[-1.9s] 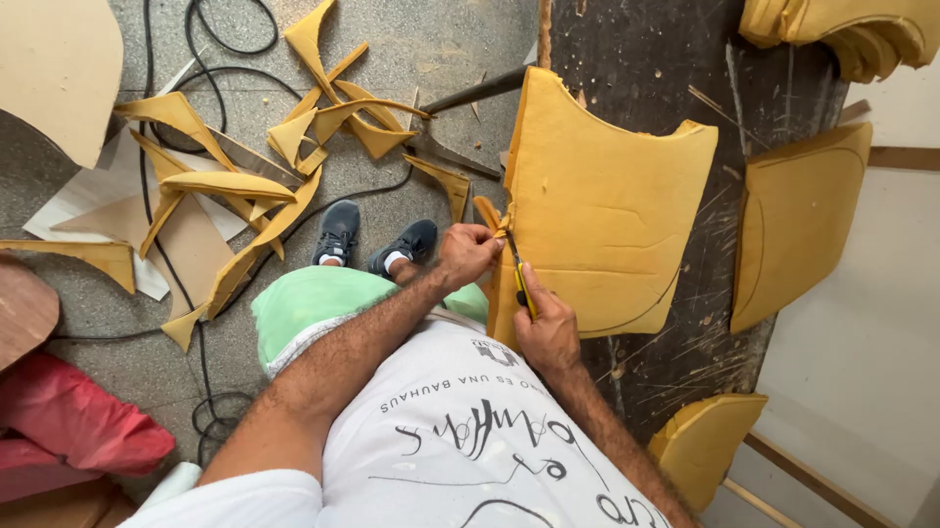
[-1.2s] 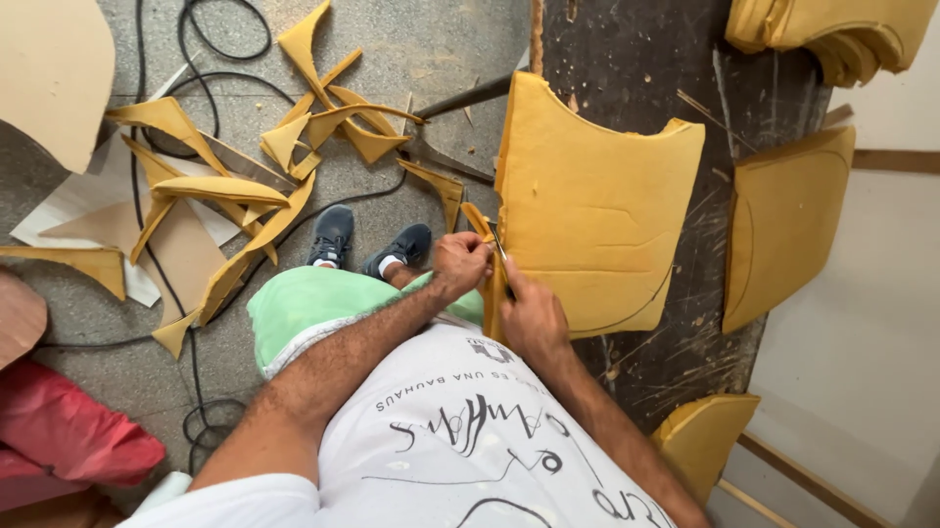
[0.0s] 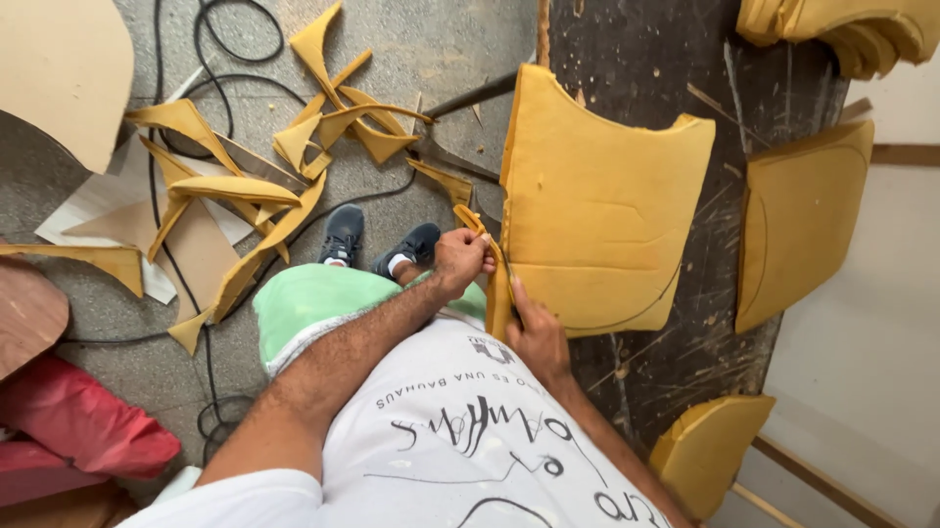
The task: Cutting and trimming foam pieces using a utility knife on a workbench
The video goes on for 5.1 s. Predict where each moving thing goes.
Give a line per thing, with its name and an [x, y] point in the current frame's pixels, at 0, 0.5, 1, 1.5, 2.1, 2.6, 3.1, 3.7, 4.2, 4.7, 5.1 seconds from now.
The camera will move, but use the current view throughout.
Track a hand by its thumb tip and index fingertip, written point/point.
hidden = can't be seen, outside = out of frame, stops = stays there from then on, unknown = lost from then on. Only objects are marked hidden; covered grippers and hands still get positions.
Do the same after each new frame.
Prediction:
yellow utility knife: [511, 276] [522, 303] [525, 301] [507, 273] [507, 278] [507, 279] [521, 304] [506, 235] [506, 230] [497, 231] [494, 235]
yellow foam seat pad: [601, 210] [601, 210] [601, 210] [601, 210] [601, 210] [601, 210] [601, 210] [600, 197] [596, 186] stops
yellow foam offcut strip: [483, 236] [487, 237] [486, 244] [483, 241] [483, 243] [480, 242] [474, 238] [486, 165] [496, 169] [485, 171] [488, 172]
left hand: [487, 236]/[490, 247] [494, 233]/[491, 243] [497, 254]/[491, 260] [494, 251]/[491, 256] [489, 249]/[488, 254] [487, 253]/[486, 260] [482, 250]/[480, 258] [494, 176]/[480, 181] [498, 191]/[479, 206] stops
right hand: [516, 322]/[515, 281] [529, 348]/[527, 306] [528, 328]/[528, 284] [517, 311]/[509, 274] [523, 315]/[509, 279] [519, 316]/[509, 279] [531, 341]/[518, 302] [508, 257]/[506, 216] [509, 256]/[511, 216] [498, 254]/[500, 219] [495, 255]/[495, 220]

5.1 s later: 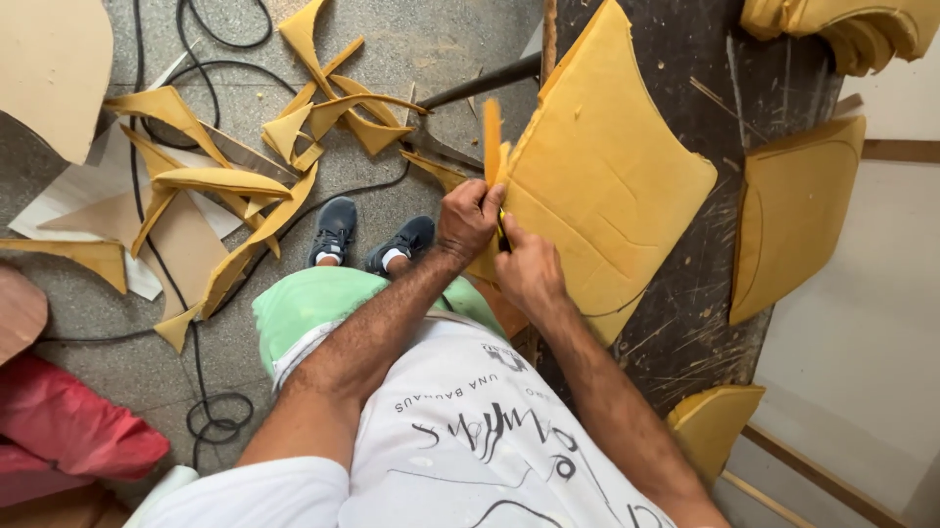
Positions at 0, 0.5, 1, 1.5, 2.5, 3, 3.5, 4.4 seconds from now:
yellow utility knife: [502, 229] [508, 261] [526, 228] [521, 209] [538, 260] [524, 252] [533, 217] [566, 201]
yellow foam seat pad: [607, 176] [603, 179] [622, 180] [624, 178] [619, 189] [624, 184] [627, 175] [630, 167]
yellow foam offcut strip: [495, 164] [482, 161] [533, 120] [521, 137] [496, 151] [500, 143] [500, 122] [524, 90]
left hand: [501, 183]/[484, 205] [488, 177]/[474, 200] [539, 141]/[514, 156] [524, 169]/[498, 172] [504, 170]/[488, 184] [504, 165]/[486, 182] [507, 143]/[489, 156] [510, 140]/[510, 158]
right hand: [504, 249]/[503, 214] [509, 292]/[506, 253] [527, 257]/[531, 215] [524, 233]/[529, 195] [533, 294]/[541, 254] [523, 297]/[525, 251] [536, 253]/[538, 202] [560, 223]/[578, 183]

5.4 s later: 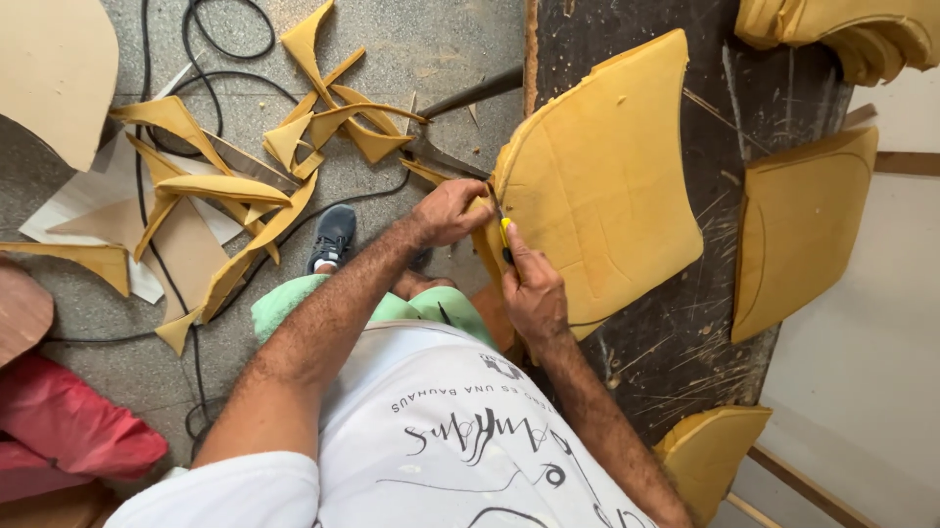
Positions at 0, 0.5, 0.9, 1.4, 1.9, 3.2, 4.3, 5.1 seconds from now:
yellow utility knife: [505, 232] [501, 240] [499, 236] [491, 233] [498, 248] [495, 257] [520, 317] [566, 283]
yellow foam seat pad: [601, 182] [595, 179] [592, 178] [595, 176] [605, 171] [602, 184] [605, 196] [623, 201]
yellow foam offcut strip: [479, 213] [481, 224] [422, 184] [422, 192] [418, 186] [410, 193] [408, 191] [510, 150]
left hand: [493, 210]/[487, 203] [479, 201]/[482, 180] [475, 205]/[520, 176] [487, 211]/[519, 184] [475, 206]/[515, 184] [467, 221]/[513, 181] [459, 223]/[509, 178] [501, 218]/[543, 167]
right hand: [515, 266]/[510, 228] [512, 280]/[503, 236] [512, 268]/[499, 230] [491, 251]/[482, 216] [511, 288]/[498, 246] [508, 294]/[499, 259] [527, 358]/[524, 322] [557, 302]/[577, 281]

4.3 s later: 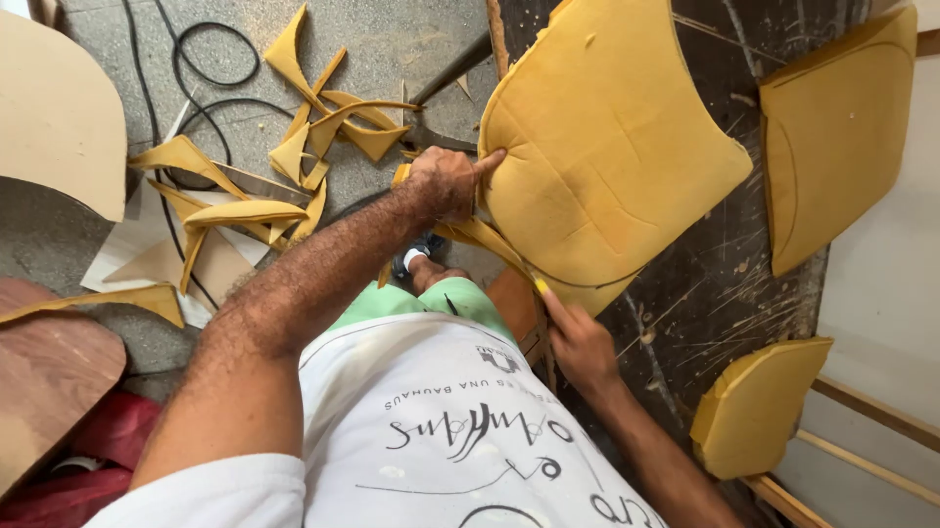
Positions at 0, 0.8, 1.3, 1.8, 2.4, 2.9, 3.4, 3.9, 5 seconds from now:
yellow utility knife: [540, 286] [579, 244] [535, 235] [501, 202] [514, 233] [505, 229] [561, 286] [517, 244] [524, 269]
yellow foam offcut strip: [407, 183] [494, 121] [385, 147] [376, 145] [374, 144] [373, 131] [385, 178] [361, 222] [381, 214]
left hand: [463, 205]/[505, 148] [499, 192]/[532, 130] [487, 186]/[526, 136] [497, 196]/[526, 137] [490, 177]/[529, 140] [482, 211]/[518, 139] [489, 224]/[512, 150] [497, 232]/[513, 154] [489, 222]/[509, 153]
right hand: [555, 326]/[545, 291] [574, 265]/[591, 240] [540, 269]/[543, 231] [512, 235]/[498, 193] [531, 276]/[516, 234] [520, 268]/[508, 232] [565, 319]/[569, 288] [532, 280]/[518, 246] [541, 310]/[527, 272]

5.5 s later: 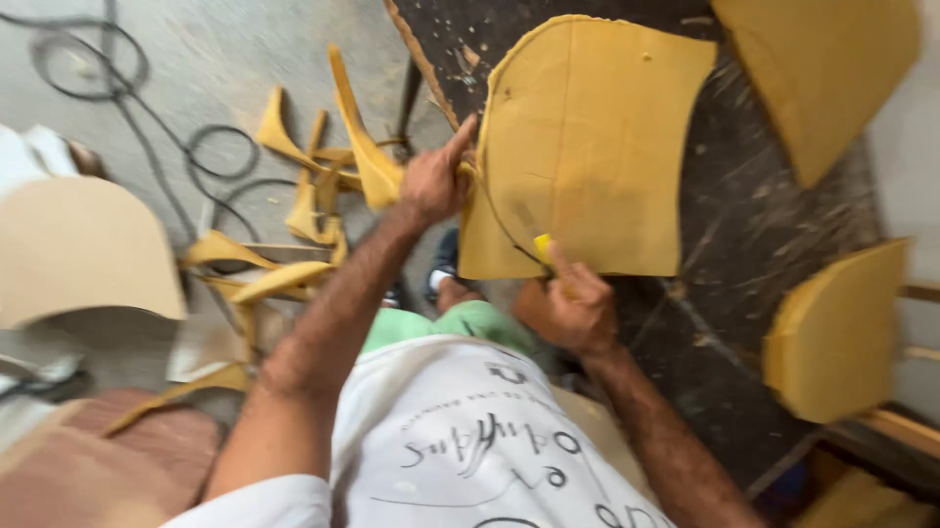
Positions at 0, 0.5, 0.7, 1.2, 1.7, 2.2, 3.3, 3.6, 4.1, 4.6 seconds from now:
yellow utility knife: [546, 252] [553, 203] [533, 214] [479, 204] [506, 243] [516, 261] [490, 226] [503, 248] [509, 257] [516, 254]
yellow foam offcut strip: [376, 173] [366, 186] [362, 191] [368, 212] [358, 204] [363, 208] [369, 211] [371, 213] [375, 217] [399, 132]
left hand: [461, 176]/[470, 118] [478, 191]/[481, 144] [467, 193]/[485, 157] [457, 189]/[483, 152] [455, 186]/[485, 155] [461, 201]/[485, 161] [473, 220]/[487, 157] [473, 215]/[486, 160] [472, 212]/[488, 157] [466, 175]/[461, 177]
right hand: [563, 284]/[554, 247] [551, 225]/[559, 187] [536, 240]/[535, 194] [502, 241]/[476, 202] [529, 281]/[507, 245] [531, 299]/[515, 260] [507, 253]/[486, 218] [531, 283]/[505, 248] [532, 290]/[508, 255] [523, 273]/[508, 232]

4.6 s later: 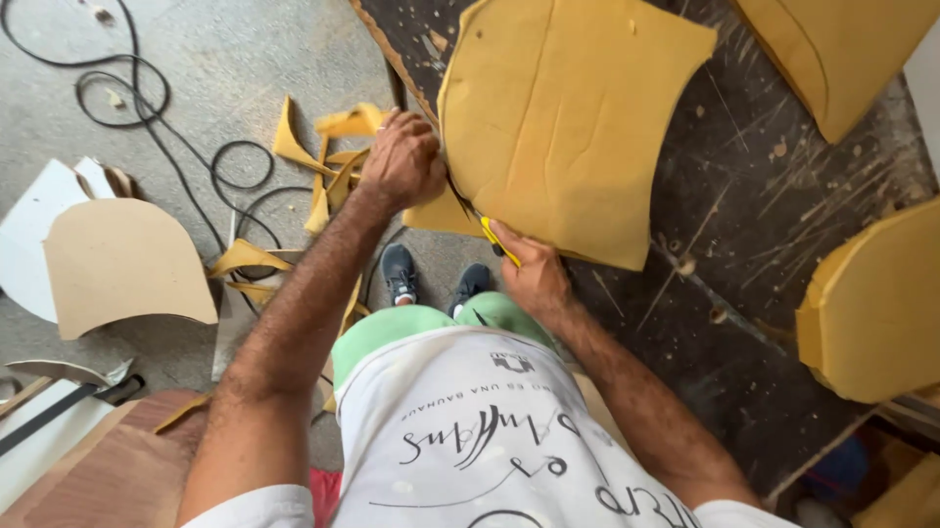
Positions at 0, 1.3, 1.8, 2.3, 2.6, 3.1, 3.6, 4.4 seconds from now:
yellow utility knife: [493, 236] [461, 211] [469, 213] [531, 264] [499, 236] [462, 210] [498, 239] [500, 240]
yellow foam offcut strip: [364, 123] [352, 190] [355, 176] [346, 183] [396, 132] [364, 187] [374, 175] [388, 195]
left hand: [436, 160]/[433, 163] [438, 193]/[464, 140] [438, 196]/[468, 137] [434, 212]/[461, 144] [444, 226]/[456, 145] [455, 213]/[467, 141] [453, 222]/[465, 139] [467, 253]/[464, 153]
right hand: [502, 256]/[483, 215] [483, 232]/[462, 221] [501, 244]/[472, 213] [553, 293]/[535, 263] [522, 265]/[500, 233] [489, 231]/[457, 204] [525, 271]/[496, 240] [531, 272]/[501, 241]

